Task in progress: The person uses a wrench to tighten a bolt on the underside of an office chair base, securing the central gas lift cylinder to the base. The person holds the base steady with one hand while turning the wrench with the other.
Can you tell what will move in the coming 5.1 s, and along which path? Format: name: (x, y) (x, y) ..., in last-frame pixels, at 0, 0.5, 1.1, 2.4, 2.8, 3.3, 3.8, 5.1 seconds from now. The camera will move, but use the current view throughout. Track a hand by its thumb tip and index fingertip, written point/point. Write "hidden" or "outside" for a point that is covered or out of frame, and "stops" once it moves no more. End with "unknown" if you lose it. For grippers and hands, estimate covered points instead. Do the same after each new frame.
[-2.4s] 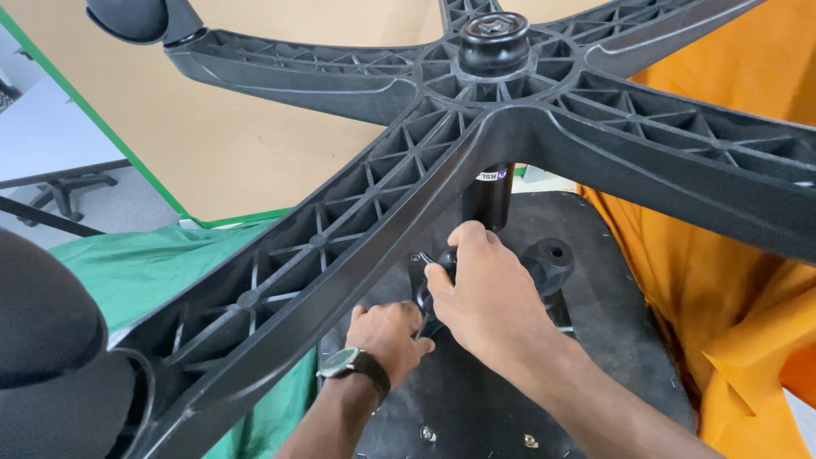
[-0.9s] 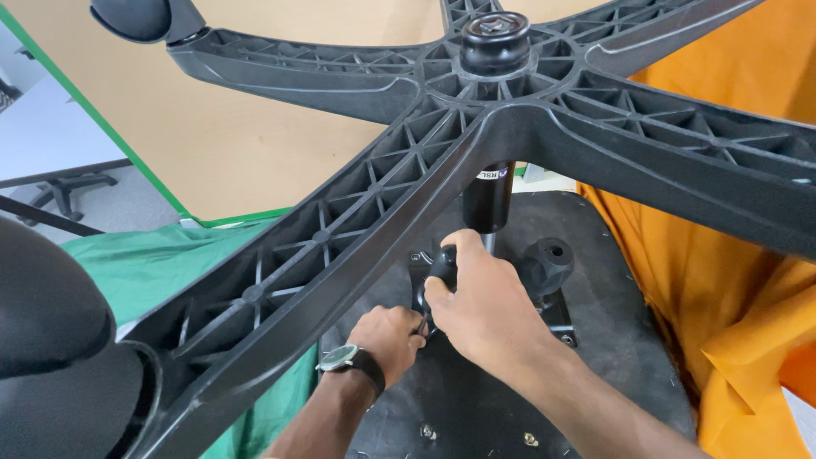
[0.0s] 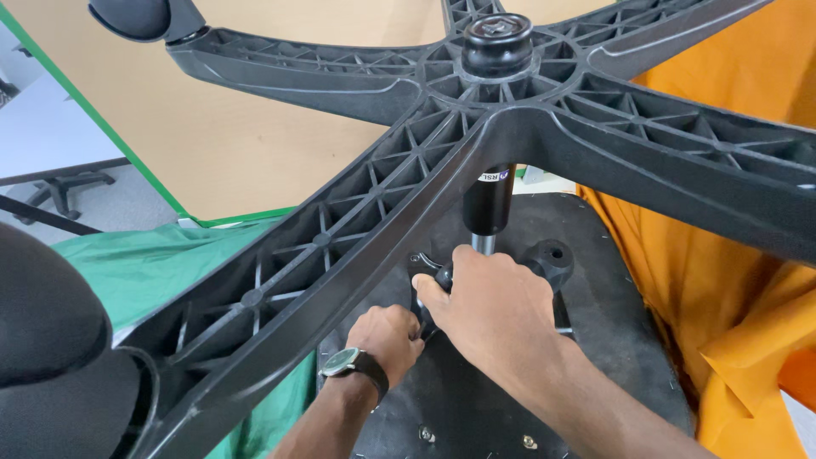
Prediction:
black-handled screwdriver: (444, 278) (429, 291) (435, 273) (429, 275) stops
right hand: (423, 283)/(463, 286) (437, 312)/(425, 277) (416, 279)/(449, 264) (407, 285)/(438, 273) (400, 287)/(430, 272) (407, 288)/(441, 275) (413, 295)/(446, 287) (404, 293)/(439, 275)

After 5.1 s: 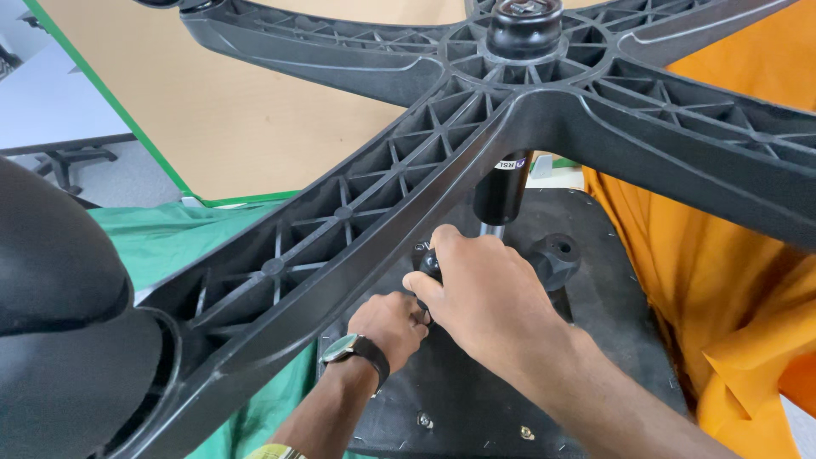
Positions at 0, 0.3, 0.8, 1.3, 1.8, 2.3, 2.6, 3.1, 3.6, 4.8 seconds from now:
black-handled screwdriver: (431, 265) (432, 267) (432, 268) (434, 268) (444, 296) (438, 276) (440, 284) (445, 298) (442, 282) (439, 279)
right hand: (411, 278)/(447, 262) (414, 280)/(445, 262) (414, 282)/(450, 270) (416, 278)/(457, 273) (432, 261)/(475, 278) (451, 275)/(440, 246) (431, 257)/(469, 263) (447, 263)/(483, 270) (459, 280)/(468, 260) (449, 280)/(444, 249)

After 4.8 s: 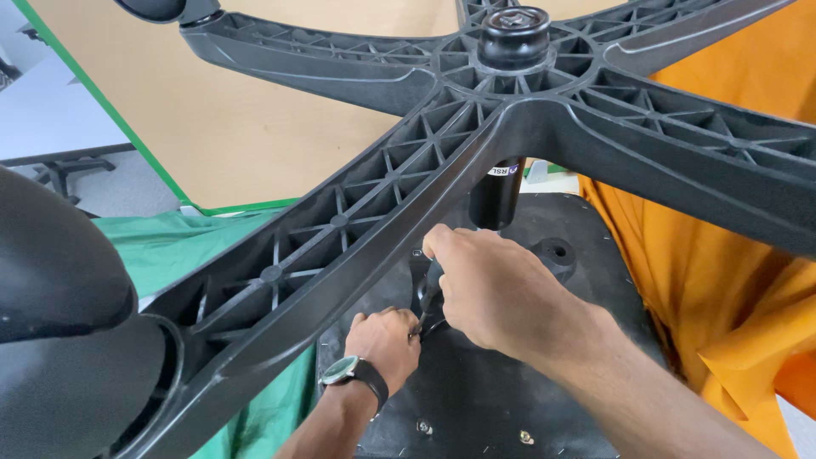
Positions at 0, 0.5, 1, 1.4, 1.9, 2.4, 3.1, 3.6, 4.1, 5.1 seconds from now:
black-handled screwdriver: (433, 283) (435, 302) (438, 289) (436, 282) (431, 298) (437, 300) (433, 289) (442, 292) stops
left hand: (415, 338)/(413, 335) (421, 343)/(409, 341) (411, 337)/(413, 337) (411, 338)/(411, 328) (415, 337)/(409, 336) (416, 341)/(412, 339) (413, 343)/(411, 332) (416, 341)/(400, 345) (414, 341)/(408, 339) (423, 336)/(419, 339)
right hand: (443, 284)/(438, 254) (423, 277)/(475, 288) (439, 298)/(455, 278) (452, 285)/(451, 260) (421, 277)/(469, 298) (434, 275)/(453, 274) (440, 273)/(453, 265) (432, 263)/(486, 284) (453, 281)/(463, 258) (435, 262)/(477, 281)

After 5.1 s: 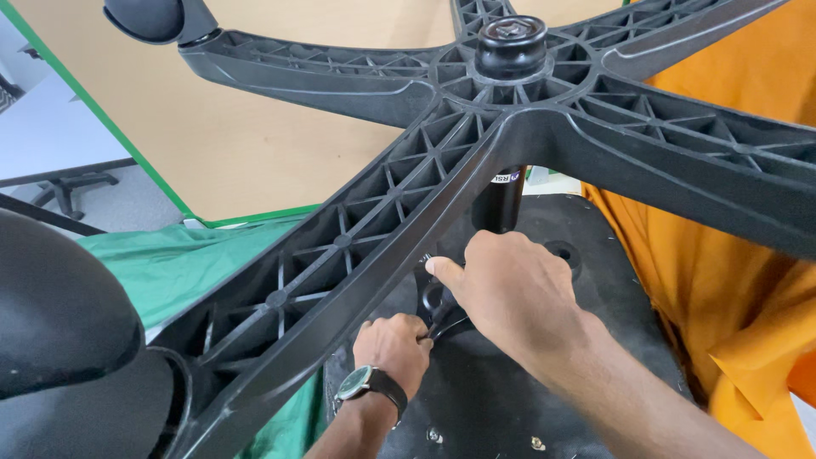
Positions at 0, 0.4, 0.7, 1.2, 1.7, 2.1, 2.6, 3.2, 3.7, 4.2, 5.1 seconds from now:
black-handled screwdriver: (446, 301) (439, 285) (440, 280) (443, 304) (441, 293) (438, 281) (443, 302) (449, 290) (439, 299) (437, 313) (429, 294)
left hand: (430, 342)/(426, 344) (419, 342)/(423, 345) (428, 343)/(423, 333) (436, 333)/(432, 334) (428, 331)/(426, 337) (443, 336)/(421, 323) (442, 334)/(425, 330) (433, 329)/(434, 322) (437, 339)/(425, 315) (432, 345)/(425, 333) (423, 338)/(421, 333)
right hand: (440, 268)/(483, 286) (433, 301)/(435, 270) (436, 289)/(451, 268) (431, 274)/(478, 288) (454, 295)/(444, 268) (430, 288)/(462, 283) (430, 272)/(479, 302) (447, 303)/(463, 262) (451, 299)/(461, 286) (423, 287)/(471, 296) (436, 323)/(436, 270)

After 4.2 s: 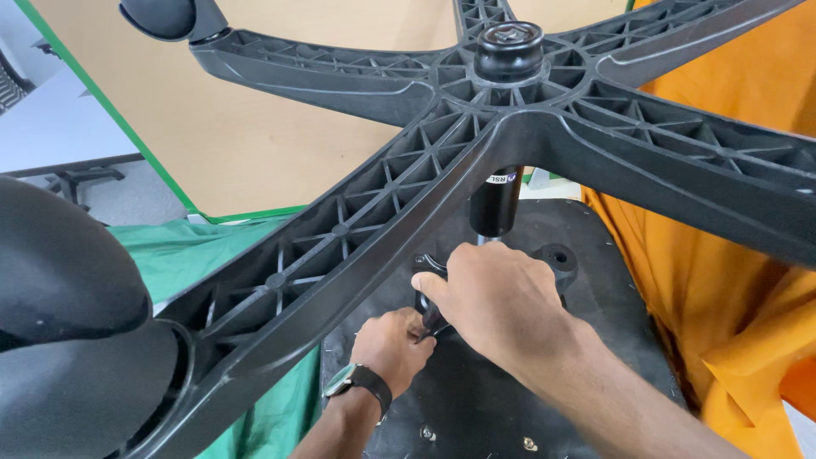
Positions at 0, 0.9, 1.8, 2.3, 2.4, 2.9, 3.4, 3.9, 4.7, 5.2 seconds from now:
black-handled screwdriver: (435, 310) (427, 292) (436, 298) (443, 296) (442, 298) (434, 289) (435, 287) (444, 308) (428, 291) (426, 304)
left hand: (430, 342)/(423, 330) (421, 336)/(419, 331) (426, 339)/(422, 325) (430, 341)/(419, 338) (427, 340)/(419, 339) (423, 338)/(421, 342) (422, 336)/(424, 335) (435, 348)/(420, 337) (425, 341)/(423, 347) (425, 338)/(417, 346)
right hand: (421, 283)/(467, 294) (432, 318)/(433, 267) (427, 273)/(471, 279) (428, 266)/(478, 285) (433, 266)/(479, 284) (433, 301)/(433, 266) (446, 297)/(454, 284) (438, 281)/(475, 285) (420, 297)/(444, 293) (445, 316)/(444, 299)

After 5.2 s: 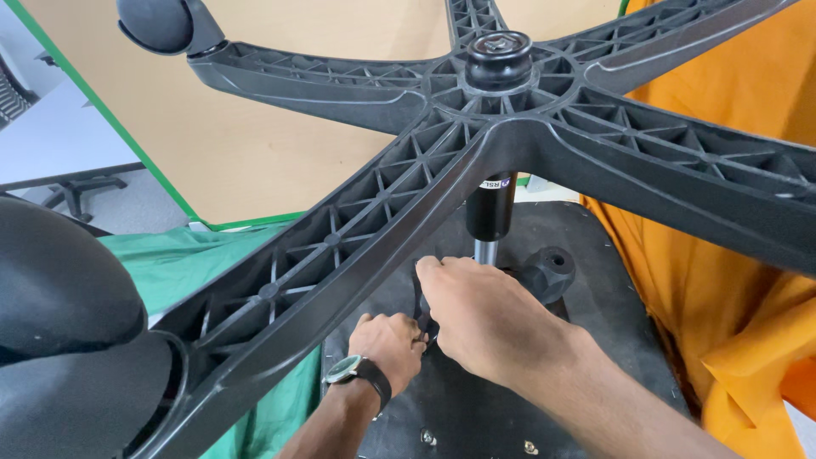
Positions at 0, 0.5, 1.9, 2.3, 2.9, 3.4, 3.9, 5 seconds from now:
black-handled screwdriver: (425, 306) (427, 314) hidden (417, 321) (424, 312) (423, 313) (428, 310) (420, 316)
left hand: (424, 341)/(417, 348) (421, 342)/(424, 343) (425, 339)/(420, 347) (415, 342)/(409, 347) (421, 344)/(424, 346) (428, 340)/(422, 333) (431, 334)/(426, 332) (424, 337)/(423, 341)
right hand: (443, 318)/(442, 301) (430, 307)/(446, 299) (419, 288)/(445, 300) (429, 326)/(414, 293) (418, 303)/(445, 292) (416, 283)/(448, 299) (426, 271)/(464, 301) (429, 314)/(437, 301)

